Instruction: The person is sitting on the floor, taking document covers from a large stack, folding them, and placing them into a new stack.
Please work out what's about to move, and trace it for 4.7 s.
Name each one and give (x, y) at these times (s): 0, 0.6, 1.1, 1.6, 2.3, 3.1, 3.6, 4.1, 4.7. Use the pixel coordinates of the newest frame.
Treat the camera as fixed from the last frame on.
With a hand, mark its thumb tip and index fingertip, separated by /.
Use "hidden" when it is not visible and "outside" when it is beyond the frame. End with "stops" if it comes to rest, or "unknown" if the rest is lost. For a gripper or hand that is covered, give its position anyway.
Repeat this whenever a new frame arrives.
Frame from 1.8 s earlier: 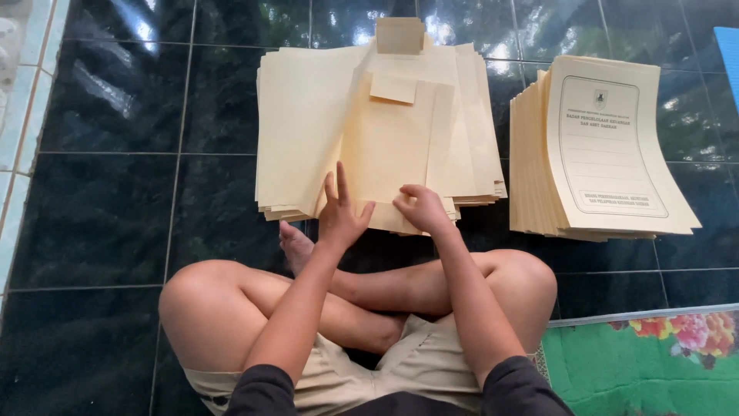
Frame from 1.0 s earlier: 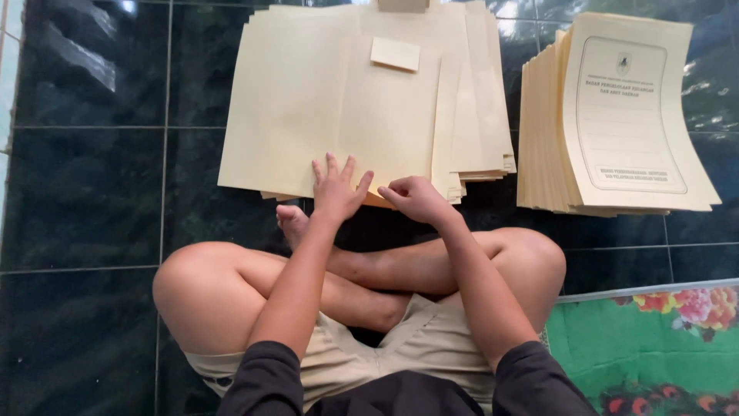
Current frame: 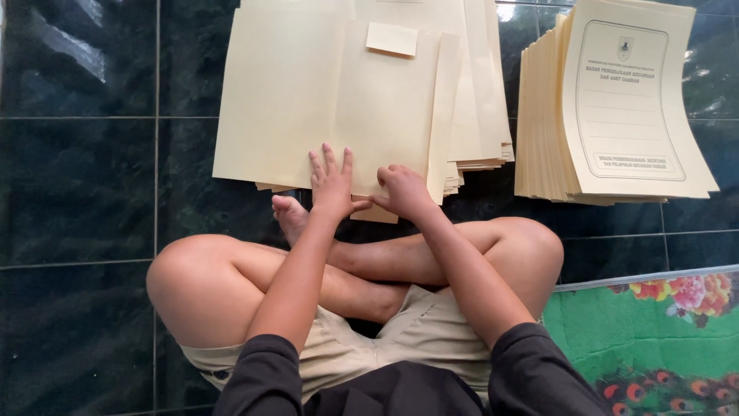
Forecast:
cream printed document folder: (337, 106) (344, 104) (345, 104) (350, 103) (348, 100) (339, 118) (337, 124) (349, 117) (349, 117)
left hand: (370, 207)/(345, 149) (399, 191)/(383, 159) (435, 182)/(417, 140) (439, 184)/(420, 136) (436, 183)/(420, 131) (381, 181)/(372, 141) (388, 185)/(375, 141) (389, 181)/(377, 139) (388, 176)/(376, 136)
right hand: (374, 198)/(386, 185) (427, 166)/(435, 155) (424, 144)/(433, 137) (443, 104)/(445, 88) (432, 62)/(440, 47) (412, 124)/(411, 104) (371, 103)/(379, 83) (362, 73)/(376, 57) (355, 64)/(371, 45)

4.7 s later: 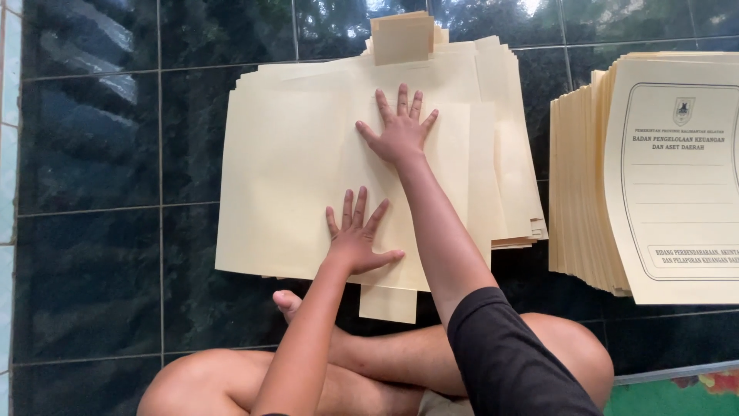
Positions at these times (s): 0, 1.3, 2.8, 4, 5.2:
cream printed document folder: (356, 183) (368, 154) (357, 141) (365, 139) (298, 138)
left hand: (402, 254)/(387, 202) (378, 327)/(376, 260) (414, 257)/(415, 238) (395, 257)/(400, 237) (662, 261)/(636, 271)
right hand: (360, 121)/(379, 94) (426, 257)/(436, 221) (521, 209)/(542, 198) (502, 232)/(530, 214) (719, 275)/(708, 280)

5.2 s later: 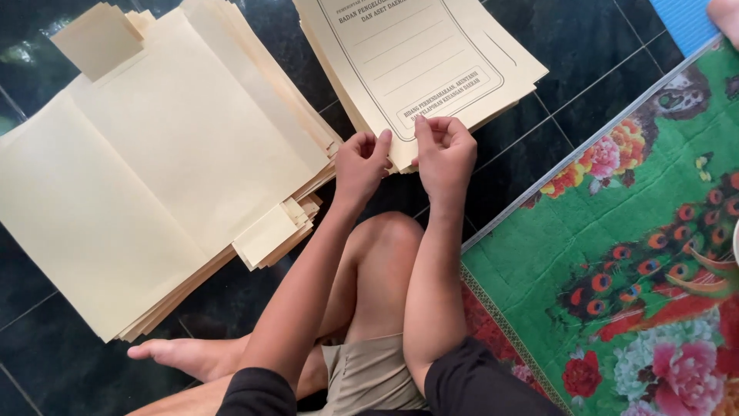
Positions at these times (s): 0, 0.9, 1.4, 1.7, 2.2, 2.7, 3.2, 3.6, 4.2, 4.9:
cream printed document folder: (413, 58) (150, 137) (174, 150) (165, 167) (146, 214) (144, 201) (144, 207) (142, 203) (143, 196) (145, 194)
left hand: (388, 131)/(386, 149) (157, 276)/(163, 260) (176, 274)/(176, 259) (193, 273)/(172, 258) (190, 293)/(183, 268) (130, 311)/(193, 267) (223, 291)/(198, 271) (225, 291)/(197, 269) (235, 283)/(217, 267) (238, 281)/(226, 261)
right hand: (421, 118)/(423, 126) (257, 182)/(278, 149) (239, 199)/(244, 173) (198, 227)/(195, 210) (156, 314)/(125, 310) (227, 244)/(233, 214) (223, 246)/(230, 214) (204, 232)/(233, 219) (258, 250)/(257, 238) (254, 246)/(260, 235)

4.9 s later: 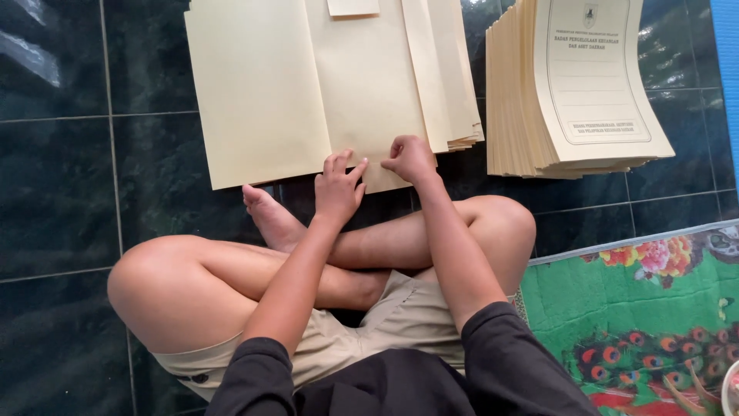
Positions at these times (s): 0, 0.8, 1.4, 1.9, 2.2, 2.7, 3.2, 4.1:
cream printed document folder: (321, 83) (325, 80) (322, 83) (326, 89) (325, 84) (325, 88) (325, 96) (335, 98)
left hand: (363, 185)/(365, 164) (371, 185)/(364, 164) (439, 158)/(434, 128) (442, 153)/(434, 128) (434, 139)/(435, 122) (430, 143)/(434, 124) (424, 150)/(431, 131) (383, 157)/(351, 123)
right hand: (386, 167)/(395, 162) (428, 140)/(434, 128) (443, 129)/(428, 107) (431, 83)/(416, 59) (421, 51)/(407, 25) (419, 40)/(403, 14) (428, 88)/(419, 66) (364, 85)/(362, 62)

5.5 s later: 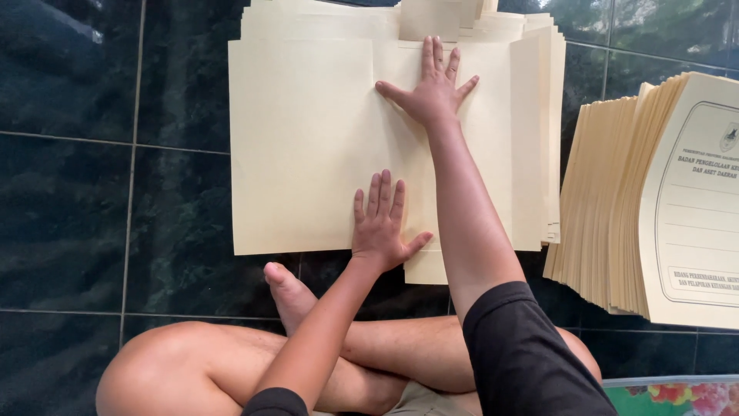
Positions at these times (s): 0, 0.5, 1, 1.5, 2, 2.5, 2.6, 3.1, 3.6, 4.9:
cream printed document folder: (383, 146) (381, 144) (384, 159) (389, 152) (394, 147) (396, 141) (397, 141) (410, 141) (309, 75) (309, 75)
cream printed document folder: (699, 196) (699, 196) (699, 196) (699, 196) (699, 196) (699, 196) (699, 196) (699, 196) (699, 196) (438, 165)
left hand: (428, 233)/(397, 181) (428, 233)/(397, 180) (396, 275)/(395, 202) (365, 239)/(380, 220) (382, 246)/(394, 216) (393, 242)/(395, 213) (392, 240)/(394, 213) (395, 238)/(396, 209) (630, 270)/(608, 273) (387, 256)/(381, 230)
right hand: (376, 88)/(428, 39) (383, 91)/(448, 58) (413, 216)/(440, 174) (471, 231)/(499, 208) (457, 240)/(502, 210) (453, 238)/(503, 207) (455, 236)/(505, 205) (482, 234)/(513, 214) outside (474, 233)/(508, 219)

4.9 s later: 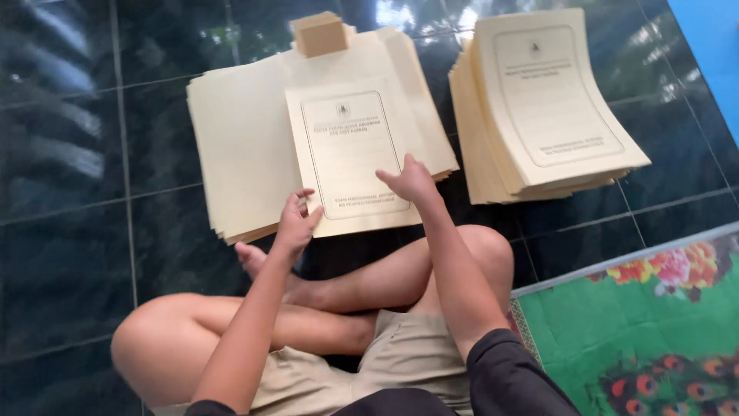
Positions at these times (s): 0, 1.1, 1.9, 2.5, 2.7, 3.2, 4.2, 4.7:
cream printed document folder: (356, 156) (324, 158) (296, 153) (275, 158) (282, 165) (282, 164) (288, 162) (291, 161)
left hand: (320, 209)/(310, 193) (349, 241)/(309, 192) (234, 200)/(181, 192) (333, 226)/(304, 192) (336, 234)/(308, 196) (336, 238)/(320, 195) (341, 234)/(317, 195) (337, 225)/(316, 198)
right hand: (375, 174)/(405, 164) (357, 157)/(355, 164) (337, 224)/(339, 202) (356, 233)/(347, 211) (355, 231)/(347, 207) (352, 232)/(345, 211) (387, 170)/(406, 155) (406, 156)/(403, 161)

